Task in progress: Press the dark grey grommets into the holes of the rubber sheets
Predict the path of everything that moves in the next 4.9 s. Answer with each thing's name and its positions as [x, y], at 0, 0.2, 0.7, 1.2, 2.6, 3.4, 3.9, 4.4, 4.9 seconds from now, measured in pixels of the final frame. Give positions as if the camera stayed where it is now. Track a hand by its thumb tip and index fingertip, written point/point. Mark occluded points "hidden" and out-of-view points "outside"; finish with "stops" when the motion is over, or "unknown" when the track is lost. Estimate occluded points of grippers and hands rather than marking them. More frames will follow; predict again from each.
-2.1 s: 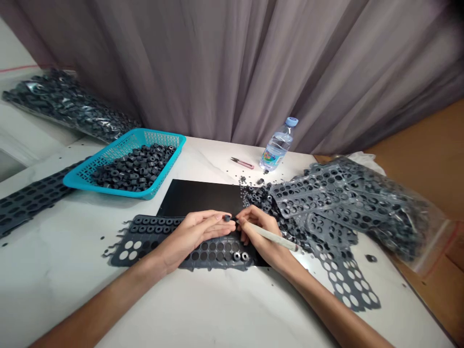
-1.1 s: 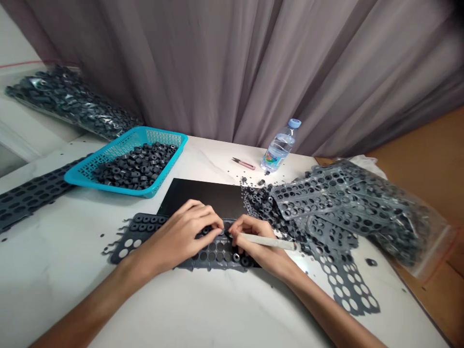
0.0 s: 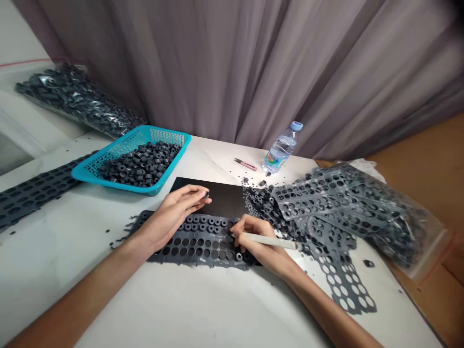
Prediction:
dark grey grommet: [207, 194] [212, 202] [219, 212] [224, 213] [226, 215] [227, 217] [228, 219] [235, 217] [236, 219]
left hand: [205, 190]/[208, 192] [211, 198]/[214, 197] [219, 207]/[226, 208] [224, 214]/[228, 208] [225, 208]/[232, 226] [227, 209]/[234, 226] [229, 213]/[230, 215] [234, 215]/[240, 213] [234, 216]/[246, 214]
right hand: [238, 236]/[238, 236] [239, 231]/[239, 231] [239, 225]/[238, 228] stops

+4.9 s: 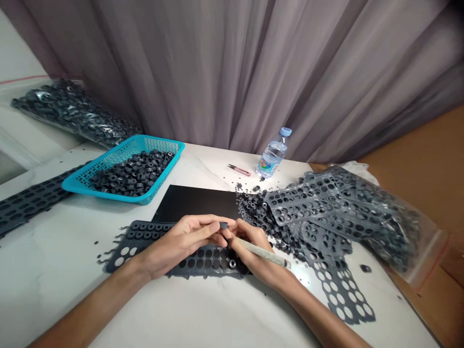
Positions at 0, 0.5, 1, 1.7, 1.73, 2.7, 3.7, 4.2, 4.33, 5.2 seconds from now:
white craft knife: [260, 251] [259, 251] [258, 250] [258, 242] [258, 241] [259, 243] [260, 246] stops
dark grey grommet: [224, 226] [222, 227] [221, 228] hidden hidden hidden [199, 205] stops
dark grey grommet: hidden hidden hidden [216, 232] [216, 232] [208, 211] [217, 223] [218, 224] [219, 225] [222, 229]
left hand: [222, 223]/[235, 222] [225, 232]/[237, 223] [224, 230]/[232, 221] [211, 217]/[216, 212] [213, 220]/[218, 217] [205, 207]/[211, 205] [218, 225]/[223, 218] [220, 229]/[227, 217] [219, 228]/[225, 220] [222, 228]/[230, 227]
right hand: [228, 234]/[230, 241] [228, 232]/[232, 239] [228, 232]/[230, 238] [230, 233]/[229, 233] [230, 234]/[229, 233] [228, 233]/[228, 236] [231, 227]/[231, 231] stops

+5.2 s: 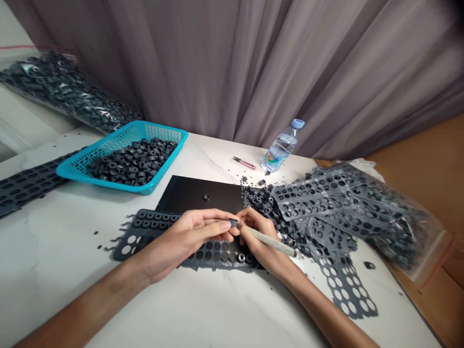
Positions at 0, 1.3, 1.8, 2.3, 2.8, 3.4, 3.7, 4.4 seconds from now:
white craft knife: [270, 242] [266, 240] [261, 237] [259, 243] [259, 239] [267, 237] [269, 236] [274, 235]
perforated dark grey rubber sheet: [186, 241] [186, 241] [186, 241] [183, 245] [183, 245] [198, 243] stops
dark grey grommet: [233, 223] hidden [201, 199] stops
dark grey grommet: hidden hidden hidden [224, 229] [222, 228] [211, 202] [220, 212] [224, 214]
left hand: [233, 222]/[240, 222] [216, 217]/[222, 215] [213, 226]/[220, 230] [209, 227]/[221, 229] [217, 228]/[222, 227] [210, 198]/[215, 195] [219, 205]/[227, 206] [221, 210]/[232, 211]
right hand: [237, 223]/[237, 226] [236, 226]/[235, 230] [231, 230]/[229, 232] [229, 230]/[229, 236] [229, 230]/[229, 232] [233, 223]/[233, 226] [234, 222]/[235, 226] [242, 220]/[242, 223]

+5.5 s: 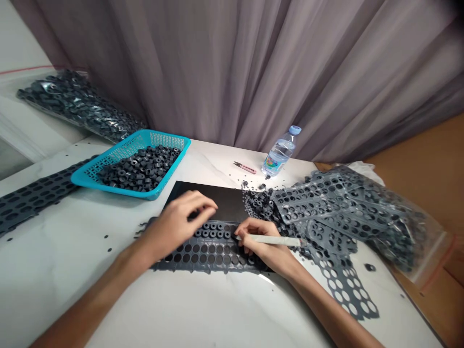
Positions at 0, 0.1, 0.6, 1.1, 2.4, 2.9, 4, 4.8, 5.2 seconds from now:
white craft knife: [270, 240] [269, 240] [267, 246] [274, 240] [273, 241] [271, 249] [264, 242] [268, 241] [268, 241]
dark grey grommet: hidden hidden [233, 235] [223, 211] [233, 223] [236, 212] hidden hidden hidden
dark grey grommet: hidden hidden hidden hidden hidden hidden [221, 234] [217, 209] [226, 221]
left hand: [208, 206]/[215, 205] [227, 229]/[232, 231] [232, 233]/[234, 239] [220, 210]/[225, 208] [230, 222]/[238, 222] [238, 210]/[243, 209] [218, 230]/[225, 234] [214, 208]/[218, 205] [222, 218]/[230, 216]
right hand: [241, 238]/[239, 237] [241, 238]/[238, 238] [239, 238]/[240, 245] [242, 233]/[241, 234] [242, 230]/[241, 233] [243, 234]/[242, 238] [234, 238]/[234, 239] [235, 231]/[236, 234] [236, 226]/[236, 232]

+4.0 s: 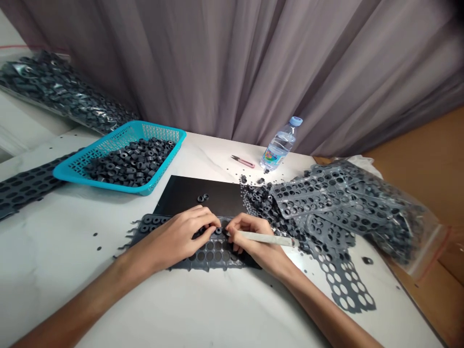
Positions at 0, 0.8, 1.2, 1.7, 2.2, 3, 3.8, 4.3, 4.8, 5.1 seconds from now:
dark grey grommet: [218, 230] [214, 205] [223, 218] [229, 207] hidden hidden hidden hidden hidden hidden
dark grey grommet: hidden hidden hidden hidden hidden [225, 225] [221, 212] [225, 217] [227, 219] [229, 221]
left hand: [215, 227]/[222, 231] [210, 203]/[215, 201] [219, 214]/[227, 212] [229, 207]/[233, 202] [240, 202]/[243, 204] [219, 218]/[223, 223] [216, 206]/[225, 209] [222, 214]/[233, 215] [225, 215]/[236, 218] [227, 217]/[236, 220]
right hand: [232, 234]/[231, 236] [233, 227]/[233, 231] [233, 222]/[234, 229] [233, 228]/[232, 232] [235, 227]/[234, 229] [229, 227]/[229, 230] [234, 216]/[232, 222] stops

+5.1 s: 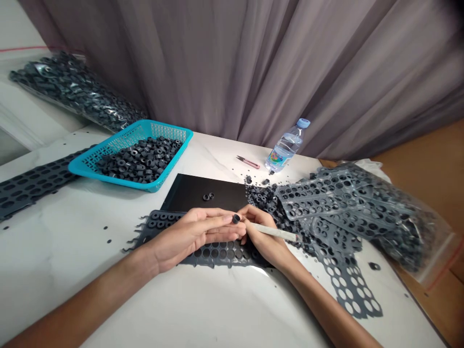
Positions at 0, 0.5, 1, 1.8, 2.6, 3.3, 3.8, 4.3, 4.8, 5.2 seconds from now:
white craft knife: [271, 231] [270, 232] [265, 234] [262, 238] [258, 242] [269, 238] [273, 244] [276, 243] [272, 248] [272, 254]
dark grey grommet: [236, 219] [236, 220] [274, 191] hidden hidden hidden hidden hidden hidden hidden
dark grey grommet: hidden hidden hidden [216, 228] [222, 230] [215, 210] [220, 213] [221, 216] [224, 219] [266, 194]
left hand: [235, 215]/[243, 218] [235, 217]/[239, 216] [272, 191]/[276, 189] [216, 230]/[217, 229] [216, 231]/[220, 232] [214, 206]/[221, 204] [217, 210]/[225, 212] [217, 214]/[226, 215] [221, 215]/[228, 215] [265, 198]/[267, 194]
right hand: [239, 217]/[239, 223] [237, 216]/[237, 223] [239, 220]/[236, 223] [232, 234]/[231, 235] [226, 232]/[228, 237] [234, 223]/[236, 232] [239, 220]/[240, 232] [240, 219]/[242, 230] [239, 224]/[240, 231] [240, 228]/[240, 236]

